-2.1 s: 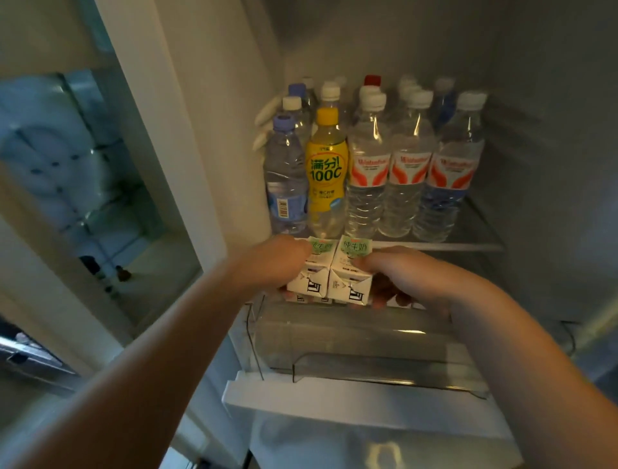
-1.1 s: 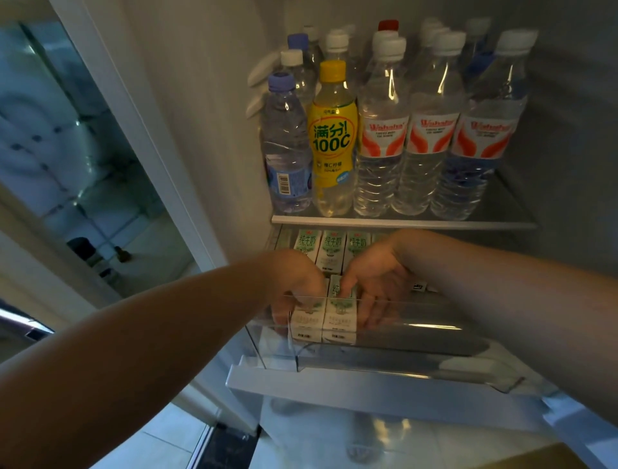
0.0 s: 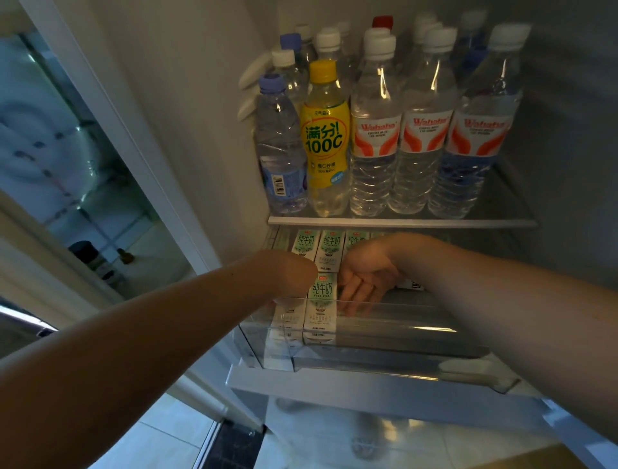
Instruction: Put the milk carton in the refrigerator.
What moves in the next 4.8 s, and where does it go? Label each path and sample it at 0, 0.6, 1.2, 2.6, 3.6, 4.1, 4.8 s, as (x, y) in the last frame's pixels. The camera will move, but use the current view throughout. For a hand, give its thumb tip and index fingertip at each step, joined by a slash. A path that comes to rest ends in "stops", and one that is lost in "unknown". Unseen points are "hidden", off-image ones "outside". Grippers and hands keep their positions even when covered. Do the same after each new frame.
left hand: (300, 292)/(299, 290) (300, 277)/(302, 250) outside unknown
right hand: (346, 284)/(337, 301) (330, 257)/(312, 223) outside unknown

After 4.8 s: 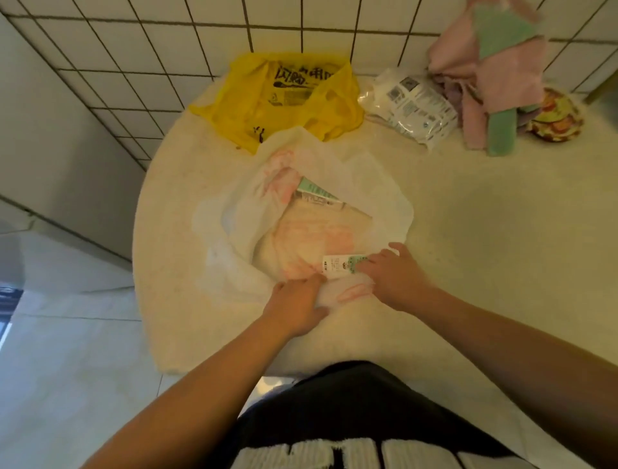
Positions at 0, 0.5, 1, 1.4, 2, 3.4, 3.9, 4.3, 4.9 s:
white and green milk carton: (318, 193) (318, 193) (322, 202) (327, 196) (321, 193) (283, 307) outside outside outside
white and green milk carton: (346, 265) (351, 260) (341, 262) (345, 206) (344, 201) (362, 288) (231, 423) outside outside
white translucent plastic bag: (304, 220) (312, 232) (324, 247) (323, 250) (326, 251) (311, 196) (311, 196) (311, 196) hidden
left hand: (329, 308)/(323, 278) (332, 262)/(327, 260) (314, 203)/(321, 188) (316, 203)/(327, 176) (313, 196)/(308, 178) (277, 319)/(308, 309) outside outside outside
right hand: (371, 279)/(355, 263) (352, 284)/(355, 277) (350, 266)/(346, 246) (351, 217)/(354, 193) (350, 212)/(352, 189) (356, 278)/(344, 272) (249, 420)/(228, 384) outside outside

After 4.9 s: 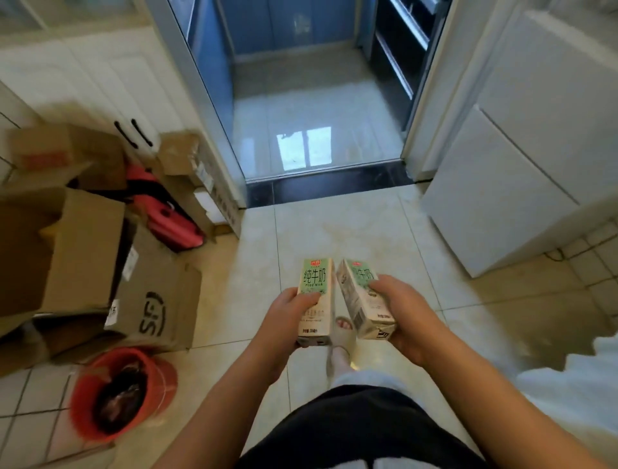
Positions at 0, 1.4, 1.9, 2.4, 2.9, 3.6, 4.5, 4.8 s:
white and green milk carton: (315, 300) outside outside outside outside outside outside outside
white and green milk carton: (365, 299) outside outside outside outside outside outside outside
left hand: (316, 296)/(322, 298) outside outside outside outside outside outside outside
right hand: (370, 285)/(357, 284) outside outside outside outside outside outside outside

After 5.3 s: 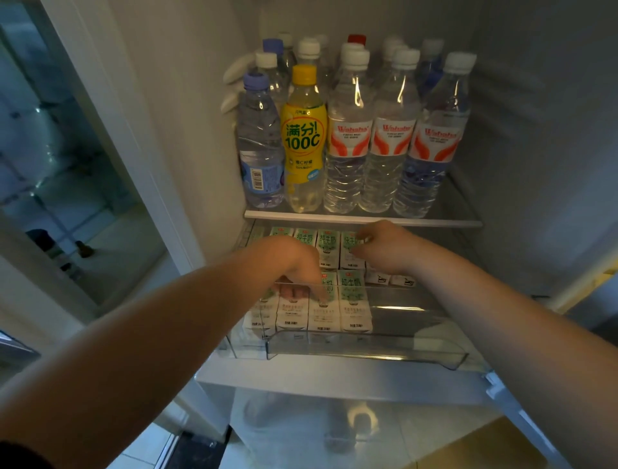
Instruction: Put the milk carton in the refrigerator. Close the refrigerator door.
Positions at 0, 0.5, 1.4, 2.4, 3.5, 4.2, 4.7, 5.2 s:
white and green milk carton: (324, 301) (324, 245) stops
clear plastic refrigerator drawer: (369, 324) (371, 319) (367, 309) (362, 247) (365, 267) stops
left hand: (327, 300)/(306, 296) (313, 251)/(311, 258) (318, 348)/(314, 306) (327, 295)/(319, 246) outside/(260, 409) outside unknown
right hand: (354, 246)/(350, 242) (385, 267)/(378, 260) (388, 342)/(420, 296) (368, 284)/(391, 235) (374, 462)/(363, 400) outside unknown

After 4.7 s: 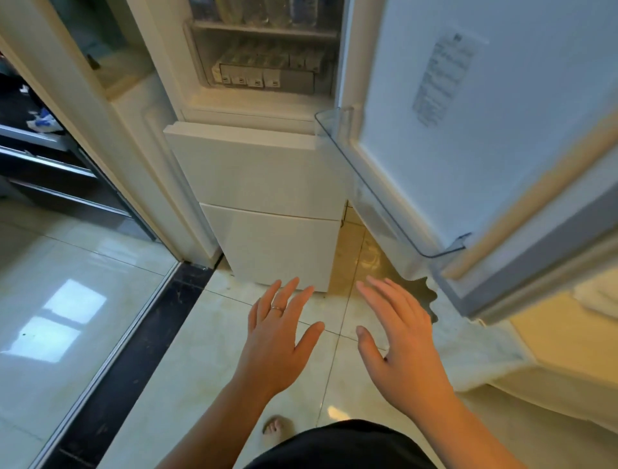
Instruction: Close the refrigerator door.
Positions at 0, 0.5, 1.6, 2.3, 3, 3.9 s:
white refrigerator door: (478, 135) (478, 135) (294, 134) (272, 93) (281, 72) (307, 70)
left hand: (319, 321)/(311, 284) (465, 352)/(441, 308) (318, 314)/(311, 287) (131, 220)/(130, 203) (131, 126)/(140, 123) (154, 103)/(161, 99)
right hand: (359, 328)/(357, 284) (564, 379)/(550, 326) (372, 365)/(372, 287) (158, 243)/(150, 194) (168, 170)/(153, 125) (186, 144)/(177, 108)

